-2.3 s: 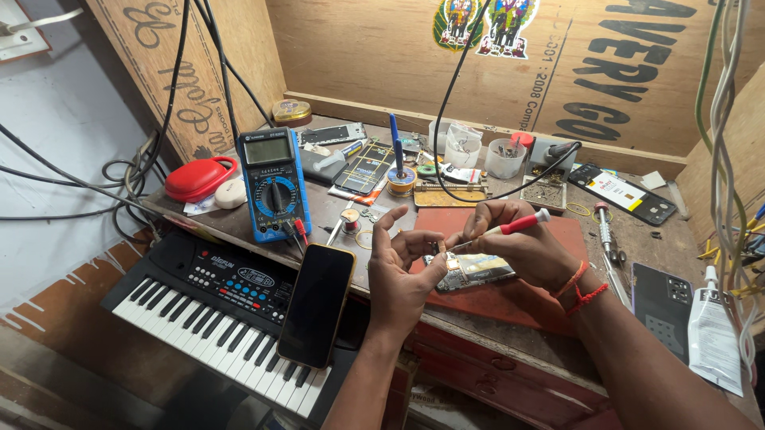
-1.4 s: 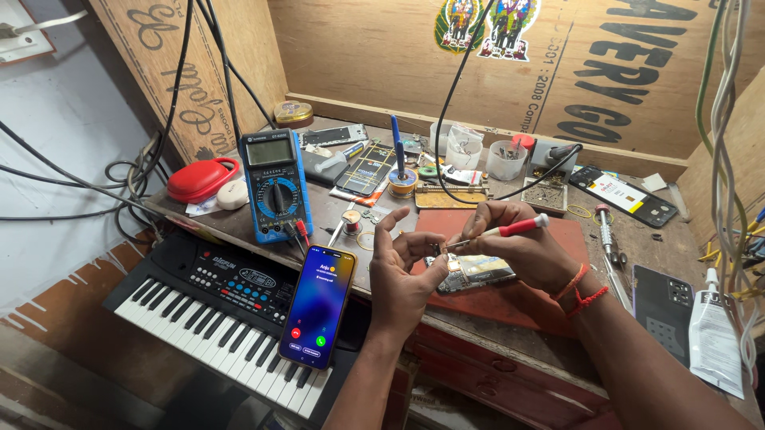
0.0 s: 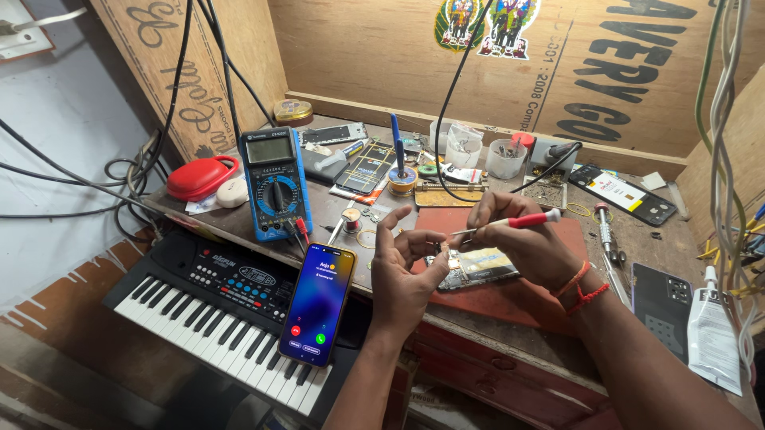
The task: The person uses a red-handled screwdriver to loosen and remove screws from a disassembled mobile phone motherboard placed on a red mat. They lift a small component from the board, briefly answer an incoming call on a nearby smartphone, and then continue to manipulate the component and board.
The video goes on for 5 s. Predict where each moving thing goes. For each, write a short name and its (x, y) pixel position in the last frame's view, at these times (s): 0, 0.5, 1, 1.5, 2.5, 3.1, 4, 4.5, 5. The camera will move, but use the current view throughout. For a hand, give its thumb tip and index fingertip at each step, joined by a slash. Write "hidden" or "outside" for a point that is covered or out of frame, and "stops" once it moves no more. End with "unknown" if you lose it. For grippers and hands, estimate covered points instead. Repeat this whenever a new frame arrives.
small copper and black phone component: (442, 247) (431, 307) (399, 361) (424, 324) (373, 339) (402, 321) (444, 235) stops
left hand: (446, 255)/(412, 210) (439, 317)/(398, 270) (400, 361)/(316, 341) (427, 328)/(348, 275) (374, 336)/(293, 327) (404, 332)/(317, 294) (449, 242)/(398, 181) stops

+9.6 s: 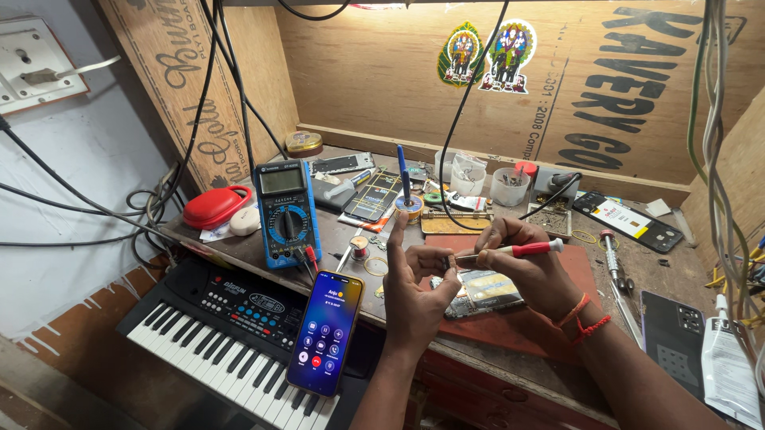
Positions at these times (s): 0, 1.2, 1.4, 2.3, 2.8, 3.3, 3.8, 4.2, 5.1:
red-handled precision screwdriver: (515, 251) (505, 244) (505, 246) (507, 242) (513, 241) (510, 242) (531, 242) (533, 236) (493, 247)
small copper and black phone component: (449, 262) (456, 259) (457, 262) (457, 257) (431, 251) (435, 256) (438, 261) stops
left hand: (455, 267)/(400, 212) (461, 269)/(398, 211) (463, 270)/(403, 210) (459, 267)/(393, 210) (439, 256)/(411, 216) (439, 262)/(439, 255) (419, 246)/(423, 231) (422, 254)/(415, 228) (422, 253)/(426, 235)
right hand: (482, 256)/(495, 255) (469, 263)/(471, 251) (467, 260)/(471, 253) (474, 254)/(470, 248) (485, 241)/(475, 243) (482, 242)/(475, 246) (498, 235)/(482, 243) (515, 220)/(495, 244) (476, 265)/(479, 263)

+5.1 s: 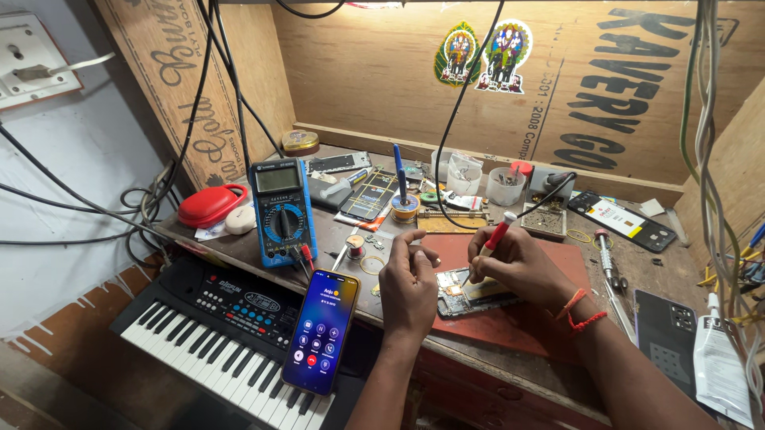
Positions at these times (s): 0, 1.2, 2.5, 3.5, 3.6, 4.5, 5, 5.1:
red-handled precision screwdriver: (489, 246) (474, 254) (456, 281) (452, 297) (453, 296) (460, 281) (470, 263) (474, 255)
left hand: (419, 252)/(422, 235) (418, 251)/(420, 233) (407, 250)/(397, 225) (407, 252)/(396, 228) (408, 252)/(397, 228) (405, 254)/(395, 229) (416, 253)/(413, 236) (440, 255)/(424, 234)
right hand: (472, 265)/(475, 262) (461, 266)/(458, 269) (457, 311)/(445, 279) (455, 297)/(451, 290) (459, 302)/(453, 292) (463, 312)/(448, 277) (471, 280)/(458, 257) (460, 264)/(457, 249)

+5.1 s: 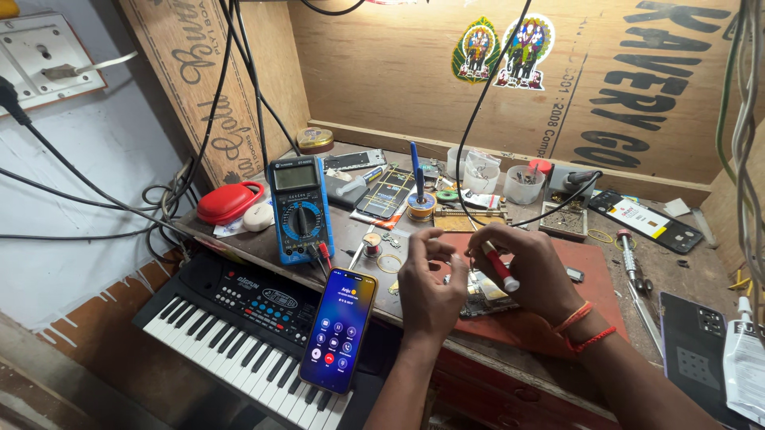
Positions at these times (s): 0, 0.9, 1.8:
red-handled precision screwdriver: (491, 254) (482, 268) (483, 273)
left hand: (457, 254)/(440, 232) (420, 249)/(417, 232) (430, 255)/(427, 239)
right hand: (476, 263)/(474, 249) (480, 296)/(461, 271) (480, 298)/(468, 272)

